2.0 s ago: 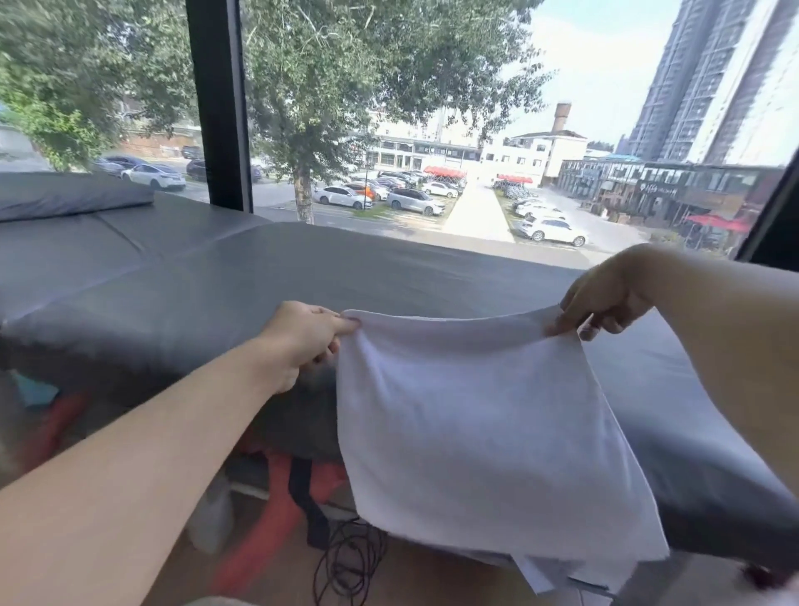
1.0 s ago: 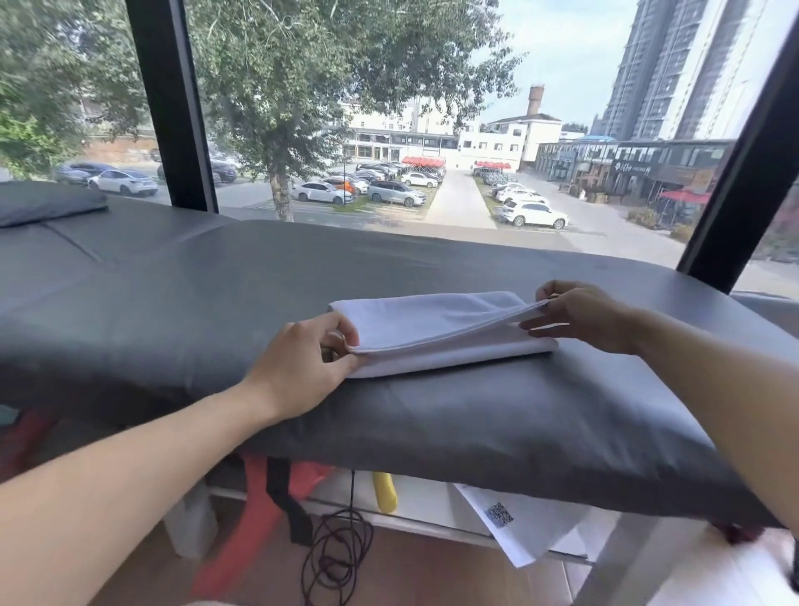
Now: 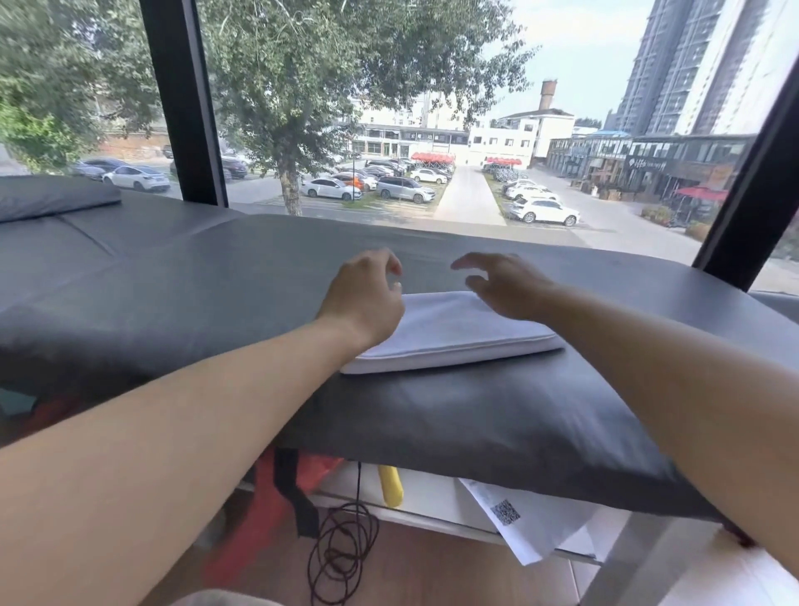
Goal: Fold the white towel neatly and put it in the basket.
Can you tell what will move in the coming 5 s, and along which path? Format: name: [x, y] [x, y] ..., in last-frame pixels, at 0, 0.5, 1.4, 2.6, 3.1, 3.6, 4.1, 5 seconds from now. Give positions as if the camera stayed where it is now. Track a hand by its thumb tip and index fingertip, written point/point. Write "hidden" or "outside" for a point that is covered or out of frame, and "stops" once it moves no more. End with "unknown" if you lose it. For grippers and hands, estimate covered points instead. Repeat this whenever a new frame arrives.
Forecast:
white towel: [449, 332] [446, 333] [443, 334] [393, 321] [393, 329] [375, 337] [386, 336] [311, 382]
left hand: [397, 278]/[398, 273] [459, 358]/[413, 302] [426, 350]/[389, 308] [340, 303]/[319, 286] [342, 307]/[342, 309] [340, 295]/[325, 298] [361, 302]/[353, 300] [286, 382]/[307, 370]
right hand: [471, 276]/[451, 272] [479, 316]/[487, 296] [497, 312]/[521, 299] [337, 328]/[346, 324] [375, 286]/[375, 263] [340, 334]/[365, 294] [371, 329]/[406, 294] [334, 348]/[328, 334]

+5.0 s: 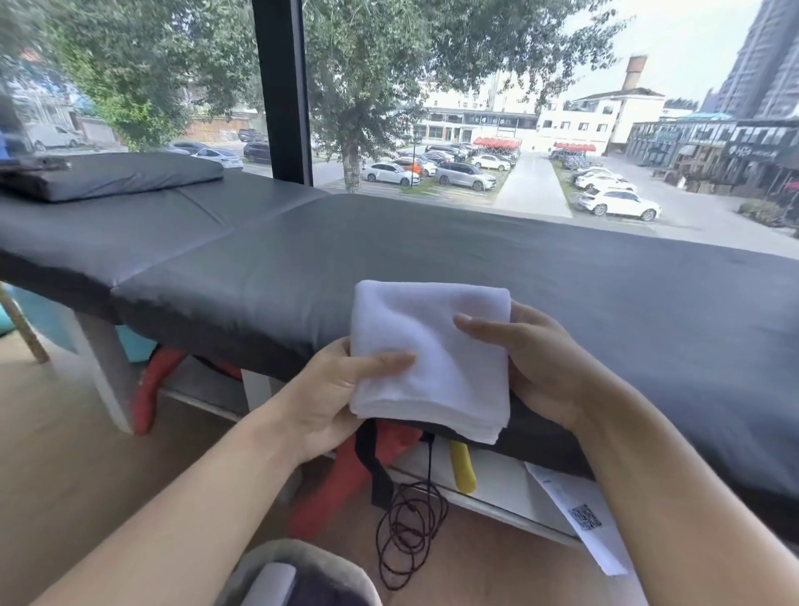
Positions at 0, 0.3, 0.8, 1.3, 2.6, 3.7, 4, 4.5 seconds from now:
white towel: [432, 359] [431, 361] [461, 307] [463, 323] [467, 323] [386, 396] [233, 567] [185, 571]
left hand: [418, 356]/[426, 346] [407, 335]/[414, 325] [411, 312]/[428, 284] [395, 294]/[431, 306] [442, 345]/[435, 318] [394, 415]/[410, 351] [290, 471]/[281, 436] [248, 503]/[229, 486]
right hand: [457, 327]/[446, 313] [459, 324]/[448, 327] [487, 311]/[479, 292] [510, 336]/[512, 332] [477, 366]/[493, 321] [412, 344]/[397, 331] [265, 461]/[274, 416] [252, 537]/[247, 501]

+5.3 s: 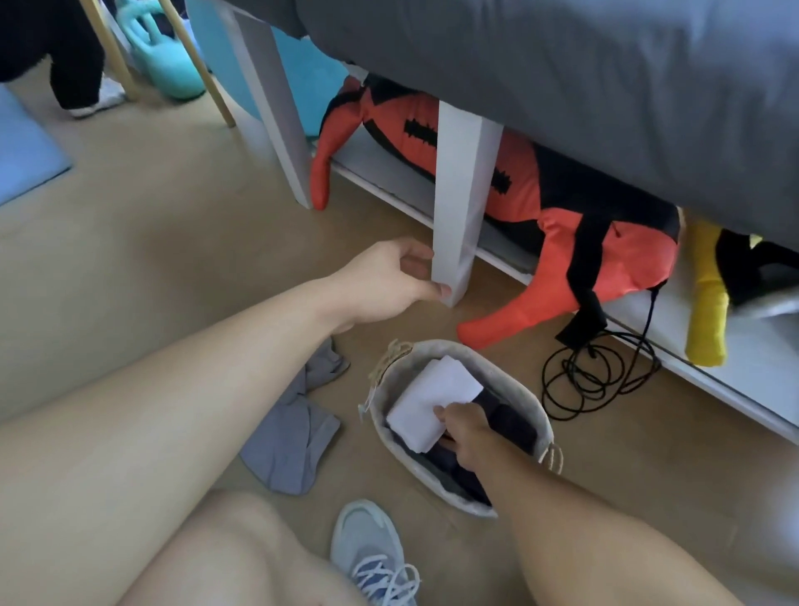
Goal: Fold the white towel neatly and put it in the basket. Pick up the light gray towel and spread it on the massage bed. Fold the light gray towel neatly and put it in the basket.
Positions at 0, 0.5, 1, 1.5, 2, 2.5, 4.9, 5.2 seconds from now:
light gray towel: [293, 425] [293, 425] [293, 425] [293, 425] [293, 425] [293, 425] outside outside
left hand: [449, 285]/[436, 252] [461, 290]/[449, 258] [449, 297]/[438, 271] [430, 283]/[420, 260] [334, 359]/[331, 356] [314, 467]/[313, 439] outside outside
right hand: [434, 410]/[438, 410] [410, 413]/[440, 370] [405, 423]/[446, 353] [391, 404]/[432, 338] [348, 403]/[323, 370] [366, 444]/[336, 430] unknown

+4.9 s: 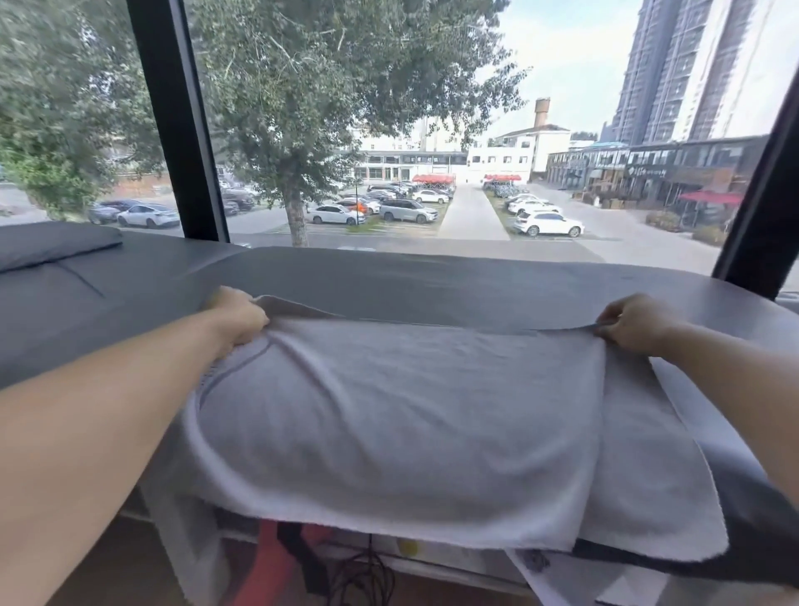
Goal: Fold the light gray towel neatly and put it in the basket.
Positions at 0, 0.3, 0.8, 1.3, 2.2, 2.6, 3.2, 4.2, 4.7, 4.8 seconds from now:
light gray towel: [443, 425] [447, 415] [444, 412] [411, 408] [456, 401] [374, 416] [356, 415] [365, 360] [442, 418] [446, 398]
left hand: [261, 326]/[254, 318] [311, 320]/[282, 316] [343, 299]/[312, 258] [718, 535]/[709, 452] [375, 337]/[408, 351] [200, 410]/[233, 431] [206, 435]/[209, 446] [162, 275]/[190, 278] [303, 311]/[290, 310] [315, 282]/[304, 282]
right hand: [591, 330]/[596, 331] [582, 323]/[589, 328] [588, 331]/[602, 331] [600, 330]/[607, 336] [474, 215]/[469, 210] [334, 273]/[336, 272] [319, 301]/[328, 308] unknown

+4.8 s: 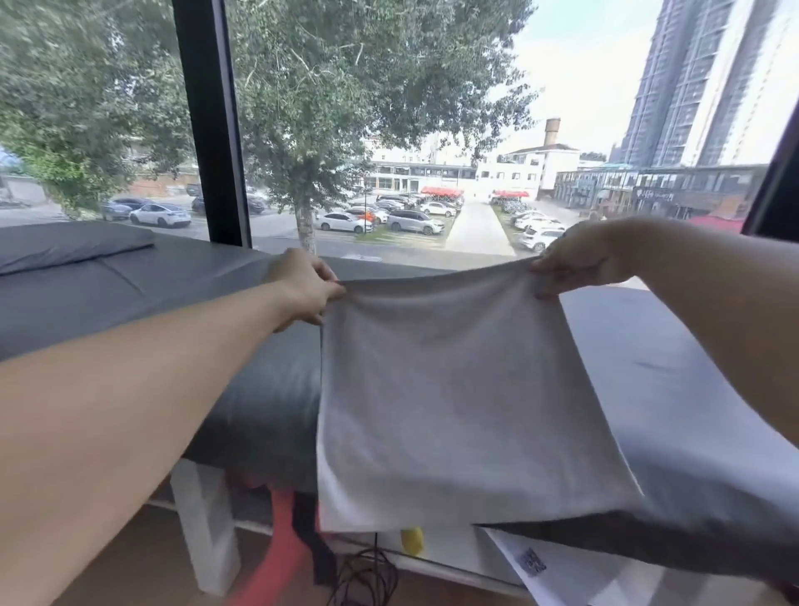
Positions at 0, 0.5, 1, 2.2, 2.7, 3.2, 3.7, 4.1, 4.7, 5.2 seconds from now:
light gray towel: [459, 400] [442, 270] [442, 399] [449, 369] [473, 369] [474, 367] [480, 390] [449, 383] [410, 405] [417, 397]
left hand: [347, 291]/[337, 290] [360, 299]/[348, 295] [344, 370]/[321, 369] [408, 307]/[399, 285] [433, 374]/[420, 337] [499, 371]/[483, 343] [479, 393]/[444, 354] [396, 355]/[407, 354] [372, 351]/[368, 370] [367, 375]/[364, 361]
right hand: [535, 277]/[531, 275] [553, 278]/[558, 270] [562, 385]/[565, 380] [504, 345]/[530, 365] [548, 348]/[557, 367] [515, 361]/[537, 364] [528, 351]/[534, 364] [427, 303]/[442, 305] [344, 387]/[353, 401] [405, 381]/[446, 377]

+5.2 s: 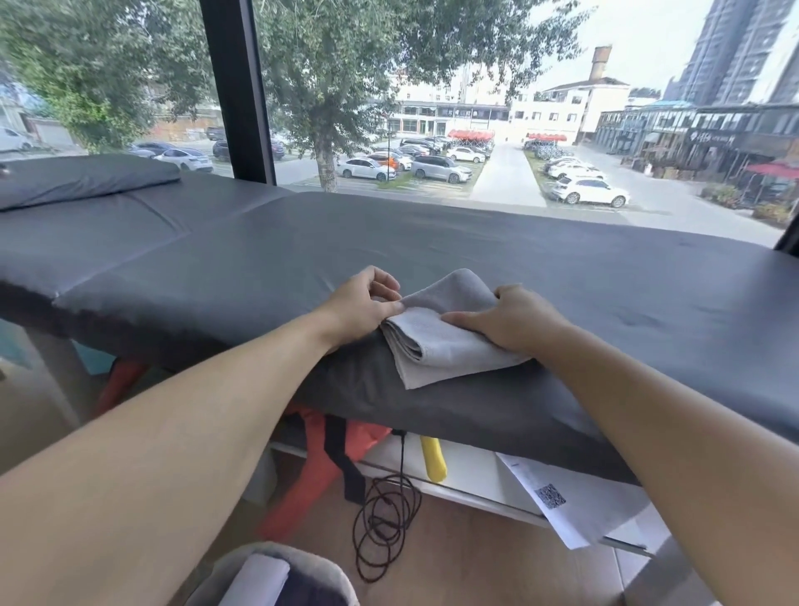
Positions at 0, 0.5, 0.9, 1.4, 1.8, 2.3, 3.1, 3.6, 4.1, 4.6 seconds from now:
light gray towel: [452, 331] [439, 309] [429, 302] [428, 335] [425, 351] [393, 404] [246, 550] outside outside outside
left hand: [400, 308]/[398, 294] [412, 301]/[416, 280] [399, 310]/[411, 290] [368, 317]/[410, 329] [413, 392]/[415, 315] [367, 448]/[366, 436] [227, 589]/[227, 544] [225, 564]/[216, 525] [235, 560]/[227, 523] [227, 567]/[219, 530]
right hand: [441, 314]/[483, 313] [461, 295]/[455, 293] [446, 319]/[438, 294] [482, 317]/[470, 331] [438, 391]/[427, 304] [410, 400]/[396, 339] [231, 545]/[247, 519] outside [311, 603]/[332, 593] outside/[340, 599]

